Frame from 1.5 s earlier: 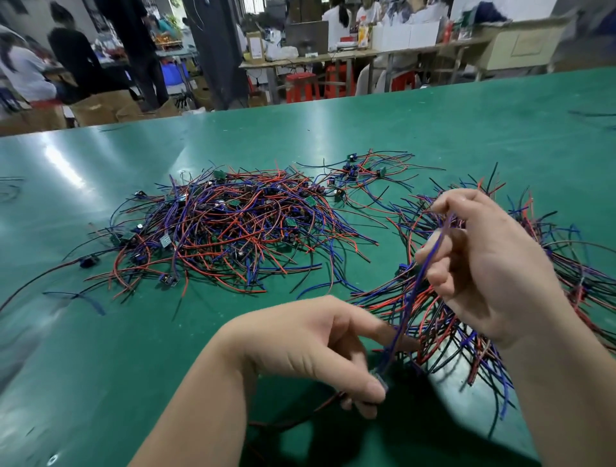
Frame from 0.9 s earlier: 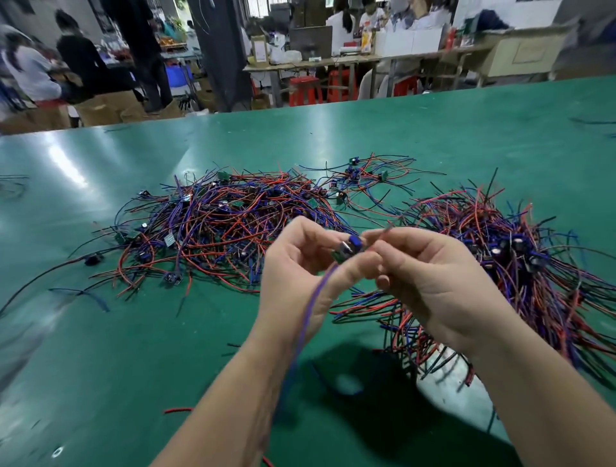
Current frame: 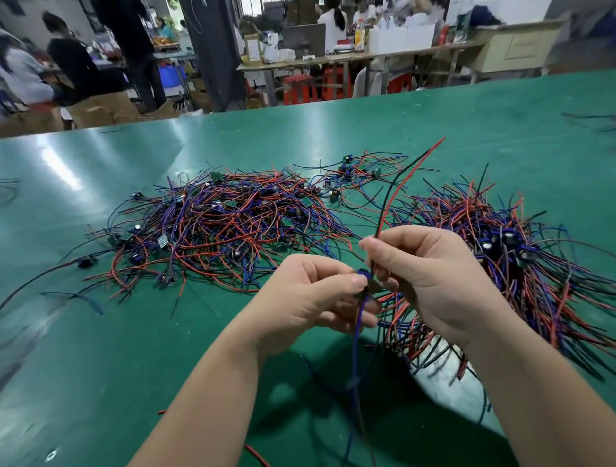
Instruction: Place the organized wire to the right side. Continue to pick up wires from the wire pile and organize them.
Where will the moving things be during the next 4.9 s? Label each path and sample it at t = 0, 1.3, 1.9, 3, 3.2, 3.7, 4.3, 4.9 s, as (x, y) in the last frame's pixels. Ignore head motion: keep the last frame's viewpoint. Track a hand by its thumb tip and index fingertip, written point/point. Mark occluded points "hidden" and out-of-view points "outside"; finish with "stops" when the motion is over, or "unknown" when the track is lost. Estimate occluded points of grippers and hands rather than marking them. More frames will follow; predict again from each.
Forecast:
small circuit board with colored wires: (365, 279) (441, 233) hidden hidden hidden hidden hidden hidden
small circuit board with colored wires: hidden (232, 256) (240, 265) (334, 248) (339, 238) (309, 224) (332, 265) (348, 265)
left hand: (375, 283)/(378, 292) (243, 257)/(237, 238) (257, 250)/(245, 268) (382, 355)/(377, 357) (366, 275)/(378, 292) (304, 222)/(319, 213) (352, 278)/(350, 247) (358, 273)/(359, 204)
right hand: (367, 249)/(360, 253) (432, 224)/(430, 200) (407, 238)/(402, 223) (362, 261)/(344, 242) (369, 264)/(356, 233) (352, 273)/(329, 261) (337, 266)/(334, 265) (349, 253)/(349, 260)

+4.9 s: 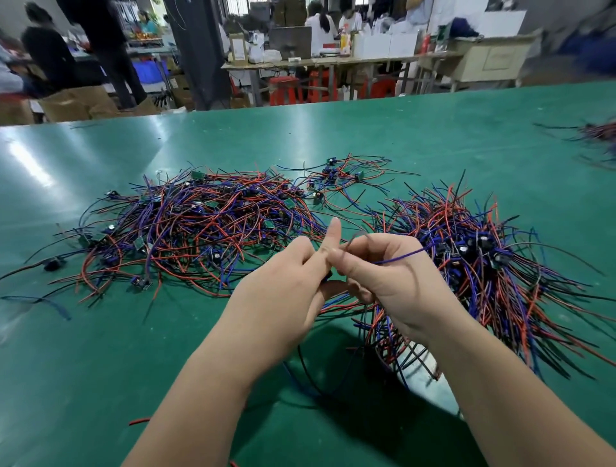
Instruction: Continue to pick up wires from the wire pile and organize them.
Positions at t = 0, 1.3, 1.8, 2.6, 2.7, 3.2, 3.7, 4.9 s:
small circuit board with colored wires: (327, 268) (361, 287) (371, 337) (309, 237) (309, 236) (331, 242) (355, 272) (347, 346)
left hand: (337, 276)/(338, 207) (371, 299)/(363, 290) (378, 344)/(392, 329) (318, 247)/(297, 238) (317, 245)/(298, 243) (356, 260)/(319, 255) (362, 271)/(358, 270) (351, 364)/(341, 335)
right hand: (328, 256)/(328, 263) (369, 240)/(360, 241) (406, 217)/(409, 219) (351, 259)/(344, 244) (338, 281)/(328, 247) (349, 241)/(341, 232) (356, 245)/(341, 238) (399, 207)/(404, 237)

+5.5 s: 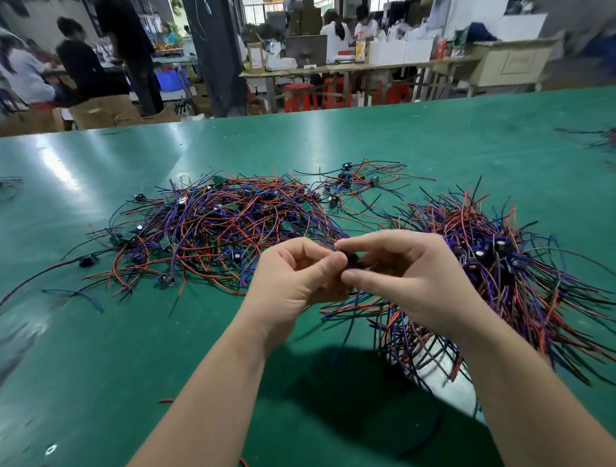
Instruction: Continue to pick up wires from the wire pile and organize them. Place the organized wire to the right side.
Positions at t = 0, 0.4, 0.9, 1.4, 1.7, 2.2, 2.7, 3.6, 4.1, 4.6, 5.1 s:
small circuit board with colored wires: (350, 261) (517, 166) (459, 243) hidden hidden hidden hidden hidden hidden hidden hidden
small circuit board with colored wires: hidden hidden (231, 264) (260, 229) (380, 278) (300, 222) (365, 280) (385, 339) (329, 243) (383, 260) (378, 340)
left hand: (343, 259)/(341, 265) (261, 247)/(253, 228) (229, 263)/(232, 258) (248, 224)/(262, 209) (364, 288)/(384, 258) (293, 222)/(312, 215) (365, 284)/(378, 291) (383, 348)/(404, 328) (365, 258)/(327, 243) (384, 275)/(367, 253) (378, 357)/(370, 333)
right hand: (343, 279)/(338, 243) (515, 169)/(535, 157) (444, 229)/(447, 245) (376, 244)/(362, 228) (345, 274)/(335, 257) (371, 299)/(333, 318) (360, 260)/(345, 267) (428, 206)/(432, 204) (356, 279)/(348, 264) (380, 243)/(376, 239) (426, 211)/(430, 217)

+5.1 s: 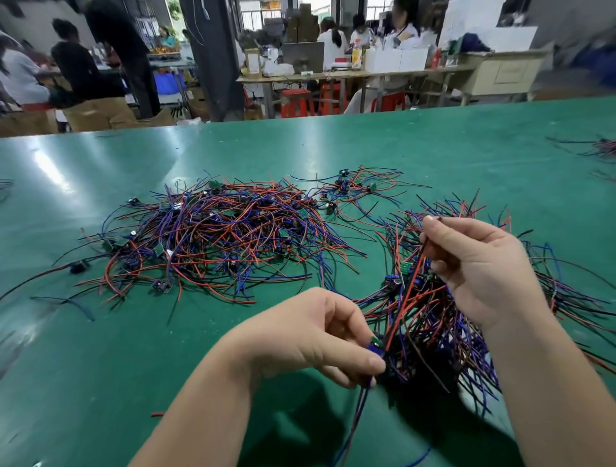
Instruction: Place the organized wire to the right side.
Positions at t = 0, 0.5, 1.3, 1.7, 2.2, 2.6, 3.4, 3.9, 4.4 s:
small circuit board with colored wires: (376, 350) (333, 265) (426, 247) hidden hidden hidden hidden hidden hidden
small circuit board with colored wires: hidden hidden (212, 280) (233, 239) (335, 268) (367, 232) (353, 285) (348, 316) (332, 333)
left hand: (377, 370)/(369, 345) (342, 275)/(331, 267) (219, 273)/(221, 274) (220, 222)/(227, 225) (271, 230)/(279, 222) (318, 236)/(321, 293) (352, 270)/(369, 289) (358, 306)/(361, 320) (344, 331)/(337, 342)
right hand: (424, 221)/(429, 227) (365, 263)/(370, 231) (418, 247)/(416, 224) (402, 243)/(391, 234) (328, 341)/(312, 254) (376, 308)/(366, 259) (354, 267)/(338, 264) (373, 272)/(375, 269) (430, 228)/(426, 231)

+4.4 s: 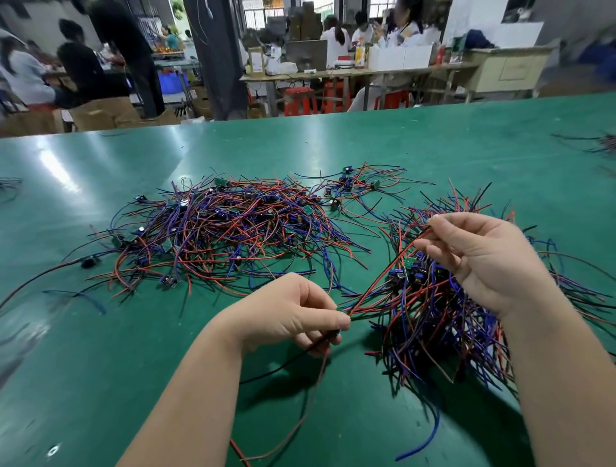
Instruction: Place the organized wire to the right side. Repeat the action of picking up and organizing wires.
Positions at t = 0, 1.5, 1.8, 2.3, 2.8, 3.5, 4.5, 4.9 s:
small circuit board with colored wires: (337, 325) (379, 286) (399, 326) (375, 323) (346, 275) (435, 238) hidden hidden
small circuit board with colored wires: hidden hidden hidden hidden hidden (204, 271) (362, 249) (336, 247)
left hand: (349, 323)/(342, 333) (387, 299)/(377, 295) (407, 342)/(394, 330) (378, 335)/(366, 321) (354, 278)/(340, 279) (203, 268)/(203, 256) (360, 250)/(333, 224) (332, 238)/(345, 244)
right hand: (434, 221)/(429, 225) (371, 258)/(377, 261) (434, 212)/(436, 218) (446, 201)/(446, 228) (339, 302)/(332, 266) (423, 241)/(420, 214) (385, 245)/(378, 239) (350, 286)/(340, 264)

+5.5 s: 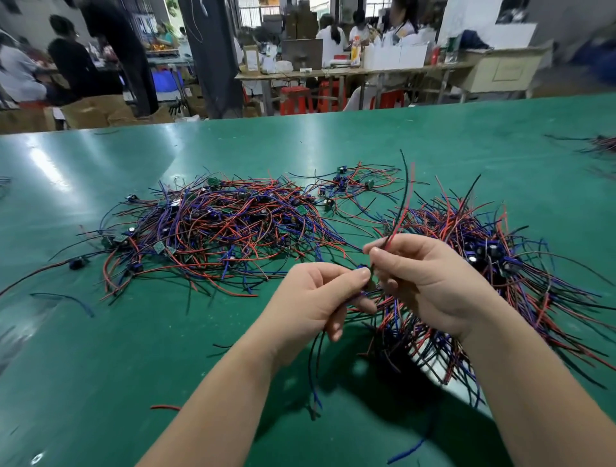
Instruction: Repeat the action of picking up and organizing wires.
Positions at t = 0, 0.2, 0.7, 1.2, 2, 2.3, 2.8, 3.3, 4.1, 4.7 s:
small circuit board with colored wires: (366, 275) (369, 293) (365, 323) (336, 251) (371, 286) (383, 340) (354, 327) (333, 268) (460, 242) hidden
small circuit board with colored wires: hidden hidden hidden hidden hidden hidden hidden hidden (241, 273) (270, 241)
left hand: (373, 272)/(373, 293) (375, 288)/(375, 315) (374, 329)/(359, 346) (344, 260)/(341, 257) (380, 290)/(376, 297) (401, 333)/(385, 343) (371, 322)/(356, 325) (341, 260)/(341, 272) (252, 268)/(245, 271) (263, 230)/(266, 236)
right hand: (373, 259)/(362, 257) (409, 230)/(411, 234) (422, 208)/(427, 229) (343, 307)/(331, 257) (368, 260)/(362, 261) (409, 226)/(413, 222) (451, 206)/(414, 217) (327, 289)/(320, 250) (447, 236)/(436, 233) (354, 264)/(338, 234)

